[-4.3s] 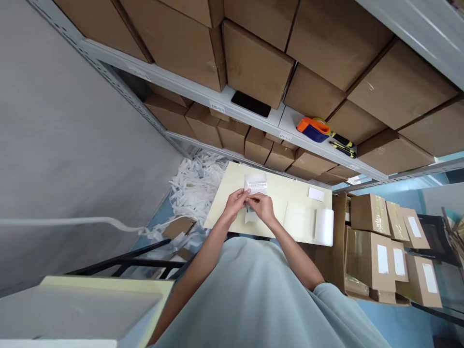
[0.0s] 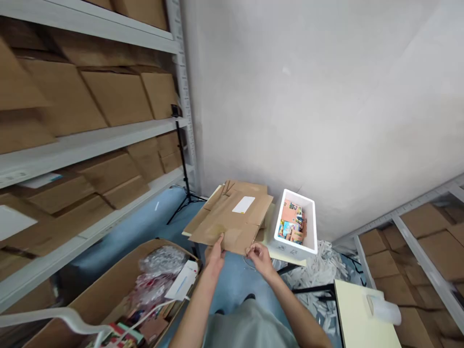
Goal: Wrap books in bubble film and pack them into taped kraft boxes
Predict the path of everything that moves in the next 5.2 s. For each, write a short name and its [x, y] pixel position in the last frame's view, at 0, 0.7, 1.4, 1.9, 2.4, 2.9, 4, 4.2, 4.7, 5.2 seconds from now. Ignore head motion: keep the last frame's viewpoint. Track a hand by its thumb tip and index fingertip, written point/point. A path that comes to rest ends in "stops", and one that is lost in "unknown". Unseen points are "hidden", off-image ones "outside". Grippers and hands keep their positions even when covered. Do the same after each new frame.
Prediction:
kraft box with white label: [233, 220] [334, 265] outside outside outside outside outside outside outside outside
left hand: [225, 233]/[222, 235] [332, 263]/[327, 258] [406, 332]/[401, 322] [408, 338]/[408, 335] [416, 335]/[408, 327] [409, 328]/[411, 329] outside/[412, 339] outside/[420, 335] [395, 342]/[408, 331] [406, 343]/[409, 333]
right hand: [246, 249]/[250, 254] outside outside outside outside outside outside outside outside outside

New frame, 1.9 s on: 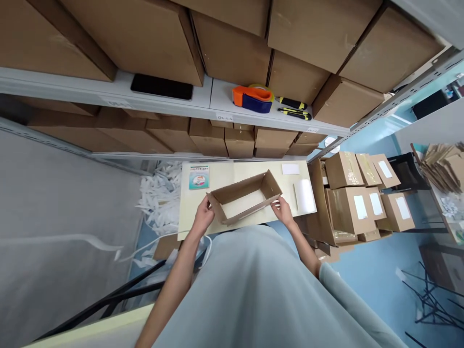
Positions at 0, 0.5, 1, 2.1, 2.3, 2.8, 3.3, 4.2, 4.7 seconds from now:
kraft box with white label: [244, 198] [232, 198] [238, 194] [243, 189] [240, 190] [230, 196] [236, 187] [240, 189] [240, 187]
left hand: [220, 203]/[218, 195] [214, 206]/[210, 200] [210, 206]/[211, 195] [233, 206]/[220, 194] [232, 206]/[215, 183] [226, 213]/[215, 188] [225, 192]/[217, 179] [225, 184]/[219, 179] [223, 182]/[217, 178]
right hand: [272, 203]/[271, 200] [270, 199]/[270, 203] [266, 182]/[269, 177] [267, 180]/[264, 178] [266, 185]/[264, 178] [260, 192]/[258, 187] [259, 187]/[260, 188] [258, 185]/[261, 178] [261, 180]/[261, 174]

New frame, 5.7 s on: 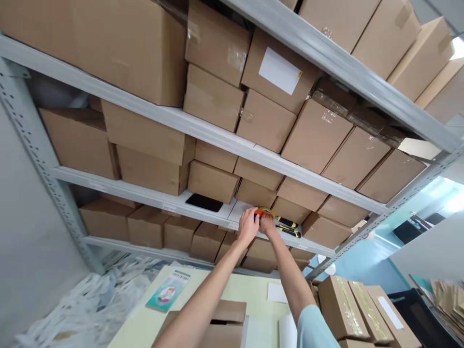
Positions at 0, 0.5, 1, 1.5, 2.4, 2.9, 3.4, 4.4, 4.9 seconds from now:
orange and blue tape dispenser: [262, 214] [258, 217] [233, 297] outside [239, 346] [235, 320] [232, 321] [252, 322] [282, 330]
left hand: [255, 216]/[259, 209] [247, 246]/[251, 239] [213, 325]/[216, 318] [199, 318]/[200, 319] [159, 339]/[156, 345] [167, 328]/[165, 332] [177, 329]/[175, 332] [192, 325]/[192, 325] [193, 325]/[189, 323]
right hand: [259, 222]/[262, 214] [255, 227]/[259, 222] [217, 313]/[221, 307] outside outside [230, 322]/[241, 326] [227, 324]/[239, 328] [243, 334]/[258, 337] [276, 337]/[286, 343]

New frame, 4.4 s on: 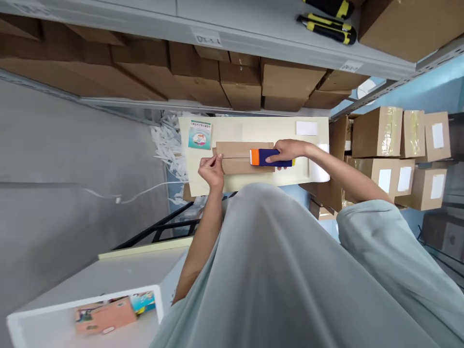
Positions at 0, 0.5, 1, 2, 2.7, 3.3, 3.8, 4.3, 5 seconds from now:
kraft box with white label: [241, 158] [249, 156] [247, 158] [241, 163] [246, 156] [246, 156] [245, 163] [235, 137] [242, 158]
orange and blue tape dispenser: [270, 157] [302, 157] [295, 156] outside outside stops
left hand: [219, 155]/[219, 154] [220, 155]/[217, 153] [219, 155]/[218, 156] [241, 7]/outside [234, 158]/[221, 150] [226, 152]/[228, 153] [216, 163]/[215, 157] [197, 162]/[203, 161] [220, 145]/[217, 141]
right hand: [262, 167]/[278, 166] [296, 163]/[305, 165] [290, 161]/[291, 161] [252, 4]/outside [265, 159]/[274, 151] [274, 151]/[274, 145] [280, 158]/[281, 154] [281, 160]/[282, 162] [270, 148]/[272, 148]

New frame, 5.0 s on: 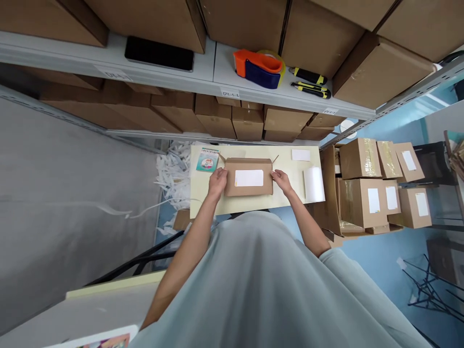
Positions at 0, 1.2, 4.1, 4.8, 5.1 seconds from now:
teal book in bubble film: [207, 159] [207, 159] [178, 141] [216, 159] [236, 173]
kraft box with white label: [248, 177] [242, 173] [243, 196] stops
left hand: [228, 167]/[225, 164] [229, 180]/[230, 178] [206, 156]/[206, 156] [228, 159]/[234, 150] [246, 166]/[248, 146]
right hand: [270, 170]/[272, 170] [256, 170]/[250, 163] unknown

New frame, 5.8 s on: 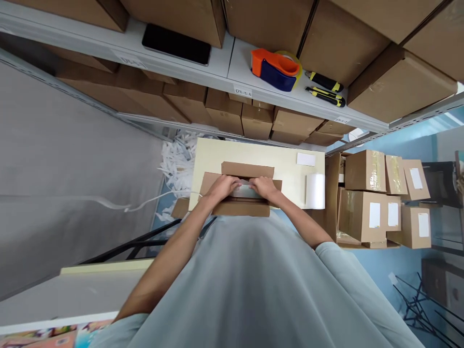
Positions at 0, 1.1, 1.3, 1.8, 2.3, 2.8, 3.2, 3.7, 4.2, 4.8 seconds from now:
teal book in bubble film: [244, 189] [177, 179] [177, 179] [177, 179] [177, 179] [177, 179] hidden hidden hidden hidden
kraft box with white label: [243, 196] [239, 186] [239, 174] [239, 162] [239, 160] [244, 158] [241, 163] [243, 160] [241, 170] [238, 175]
orange and blue tape dispenser: [276, 70] [276, 70] [276, 70] [276, 70] [276, 70] [276, 70] [276, 70] [276, 70] [276, 70] [271, 61]
left hand: [240, 184]/[240, 188] [202, 185]/[201, 187] [201, 173]/[203, 176] [213, 182]/[202, 172] [219, 162]/[203, 156] [230, 165]/[221, 145] [231, 161]/[232, 152] [234, 159]/[232, 154] [228, 163]/[229, 163] [268, 45]/[264, 59]
right hand: [250, 186]/[250, 187] [273, 187]/[279, 197] [273, 177]/[276, 185] [260, 180]/[266, 167] [262, 180]/[263, 168] [268, 168]/[275, 152] [264, 156]/[266, 157] [264, 159]/[266, 160] [264, 166]/[262, 167] [266, 73]/[270, 65]

